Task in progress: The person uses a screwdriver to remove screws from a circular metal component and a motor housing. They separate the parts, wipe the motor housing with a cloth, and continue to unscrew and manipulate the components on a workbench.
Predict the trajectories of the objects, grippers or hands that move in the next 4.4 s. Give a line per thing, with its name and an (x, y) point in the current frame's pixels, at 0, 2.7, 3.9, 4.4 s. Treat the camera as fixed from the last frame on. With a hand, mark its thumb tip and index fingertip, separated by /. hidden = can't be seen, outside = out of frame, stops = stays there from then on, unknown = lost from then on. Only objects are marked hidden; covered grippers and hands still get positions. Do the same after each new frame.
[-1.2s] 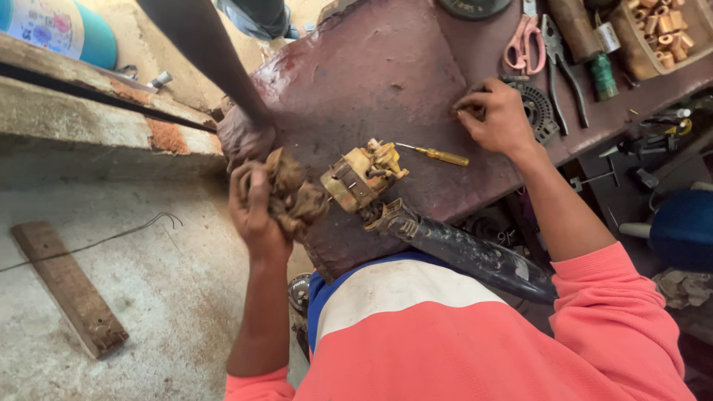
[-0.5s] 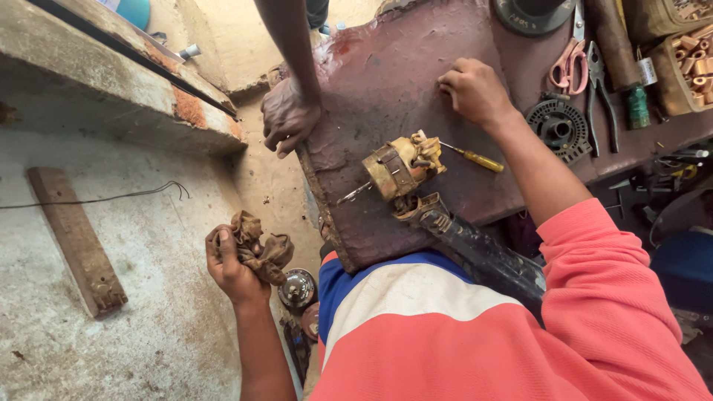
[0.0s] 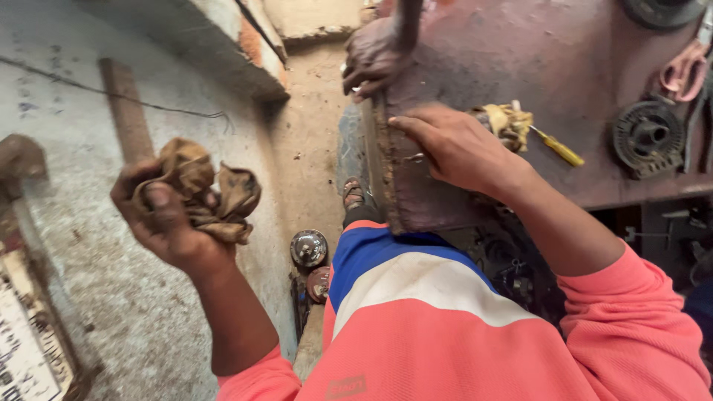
brown cloth rag: (203, 192) (418, 179) (311, 200) (357, 217)
yellowish fan motor with dark column housing: (501, 126) (501, 126) (506, 139) (546, 77)
round black vented motor cover: (648, 136) (636, 42) (671, 65) (671, 65)
left hand: (161, 195)/(152, 182) (396, 127)/(408, 136) (277, 153)/(292, 157) (337, 166)/(348, 170)
right hand: (428, 141)/(398, 110) (642, 49)/(657, 32) (503, 223)/(551, 173) (556, 171)/(602, 119)

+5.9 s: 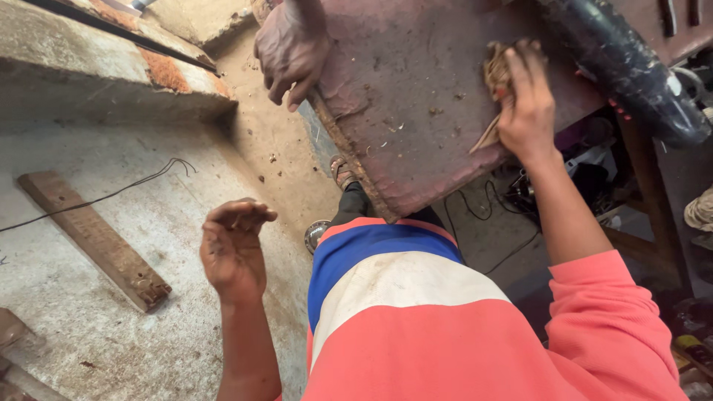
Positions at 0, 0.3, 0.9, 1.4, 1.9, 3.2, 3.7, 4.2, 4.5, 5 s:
brown cloth rag: (497, 78) (490, 58) (475, 18) (338, 198) outside outside outside outside outside outside
yellowish fan motor with dark column housing: (624, 67) (624, 67) (624, 67) (624, 67) (624, 67) (470, 87) (455, 97) (444, 101) (410, 112) (385, 105)
left hand: (205, 230)/(242, 208) (146, 244)/(194, 222) (85, 273)/(144, 250) (324, 194)/(310, 161) (400, 149)/(379, 120) (448, 131)/(415, 79) (439, 138)/(402, 88) (429, 143)/(390, 92) (399, 151)/(361, 97) (376, 140)/(331, 89)
right hand: (508, 85)/(513, 53) (356, 176)/(344, 146) (463, 47)/(468, 11) (333, 183)/(321, 163) outside (526, 173)/(532, 117) outside outside outside (692, 9)/outside

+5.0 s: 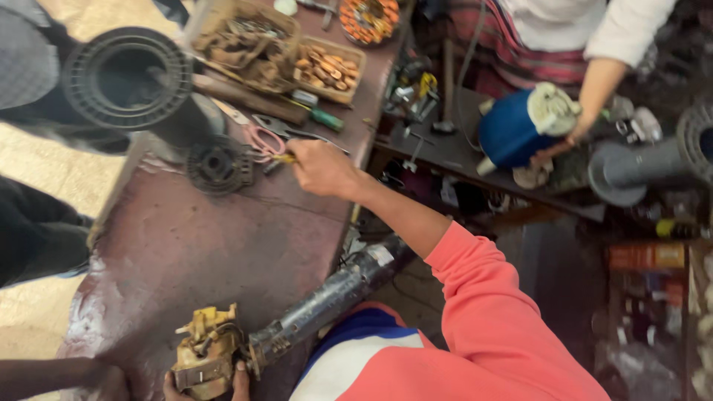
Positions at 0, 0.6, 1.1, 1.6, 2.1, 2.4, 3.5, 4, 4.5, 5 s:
yellowish fan motor with dark column housing: (208, 353) (215, 340) (216, 343) (213, 334) (211, 340) (215, 341) (234, 317) (234, 315) stops
yellow-handled screwdriver: (283, 159) (281, 224) (275, 258) (270, 258) (270, 260) (274, 261) (273, 290) stops
left hand: (237, 365)/(169, 377) (244, 352)/(172, 365) (243, 353)/(174, 365) (233, 334)/(165, 344) (239, 347)/(167, 356) (246, 350)/(173, 358) (257, 320)/(183, 311) stops
right hand: (299, 164)/(292, 154) (303, 230)/(295, 222) (295, 260)/(283, 250) (289, 264)/(278, 252) (288, 265)/(277, 253) (292, 267)/(280, 255) (295, 291)/(280, 282) stops

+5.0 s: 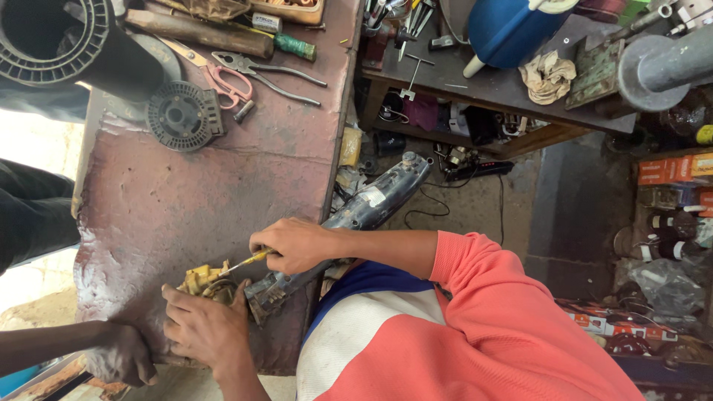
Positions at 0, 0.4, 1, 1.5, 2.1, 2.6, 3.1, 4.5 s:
yellowish fan motor with dark column housing: (208, 288) (206, 286) (207, 285) (211, 286) (213, 288) (208, 295) (206, 316) (205, 321)
left hand: (247, 288)/(161, 290) (243, 287)/(162, 287) (241, 284)/(160, 285) (244, 285)/(166, 283) (246, 286)/(169, 284) (242, 291)/(165, 292) (237, 308)/(161, 312) (231, 289)/(221, 290)
right hand: (272, 260)/(257, 252) (271, 262)/(257, 252) (271, 261)/(256, 253) (275, 261)/(260, 254) (276, 261)/(260, 254) (270, 264)/(254, 258) (266, 275)/(255, 263) (256, 276)/(247, 274)

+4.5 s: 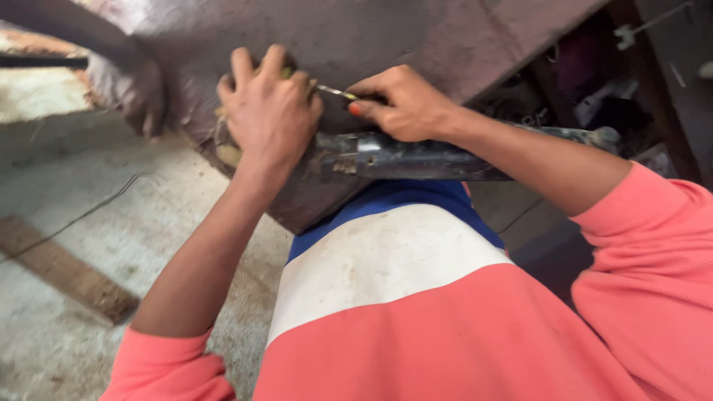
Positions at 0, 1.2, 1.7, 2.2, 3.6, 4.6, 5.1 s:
yellowish fan motor with dark column housing: (267, 106) (286, 96) (278, 92) stops
left hand: (315, 95)/(304, 85) (314, 98)/(302, 76) (301, 100)/(291, 81) (298, 99)/(286, 80) stops
right hand: (353, 106)/(343, 94) (347, 97)/(347, 103) (344, 96)/(354, 101) (344, 101)/(341, 91) (348, 93)/(341, 102) (344, 99)/(351, 124) (350, 101)/(348, 97)

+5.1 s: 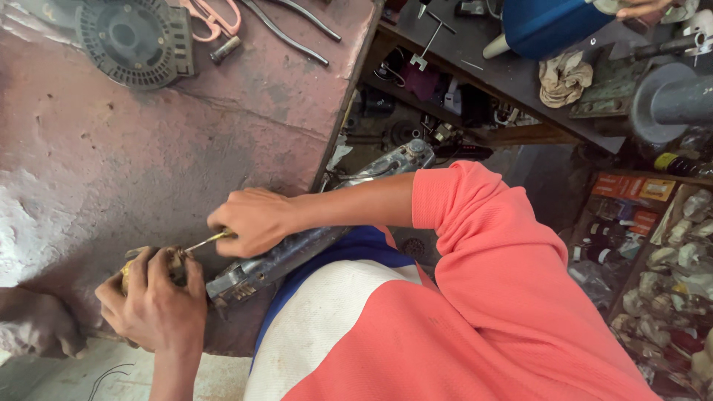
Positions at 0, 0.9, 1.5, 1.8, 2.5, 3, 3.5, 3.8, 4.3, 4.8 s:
yellowish fan motor with dark column housing: (159, 271) (158, 271) (158, 272) (158, 272) (157, 271) (155, 289) (144, 300) (140, 306) (146, 308) (147, 307)
yellow-handled screwdriver: (214, 237) (209, 236) (207, 243) (208, 236) (213, 240) (212, 251) (204, 247) (212, 252) (213, 249) (217, 246)
left hand: (184, 263)/(165, 260) (185, 263)/(165, 259) (185, 264)/(168, 259) (185, 263)/(168, 260) (186, 262)/(169, 258) (186, 270)/(166, 263) (177, 271)/(165, 268) stops
right hand: (222, 242)/(222, 238) (224, 241)/(223, 235) (215, 249)/(230, 256) (222, 246)/(219, 242) (217, 251)/(226, 249) (225, 253)/(223, 252) (224, 243)/(212, 238) (221, 255)/(222, 253) (220, 250)/(214, 243) (222, 245)/(235, 250)

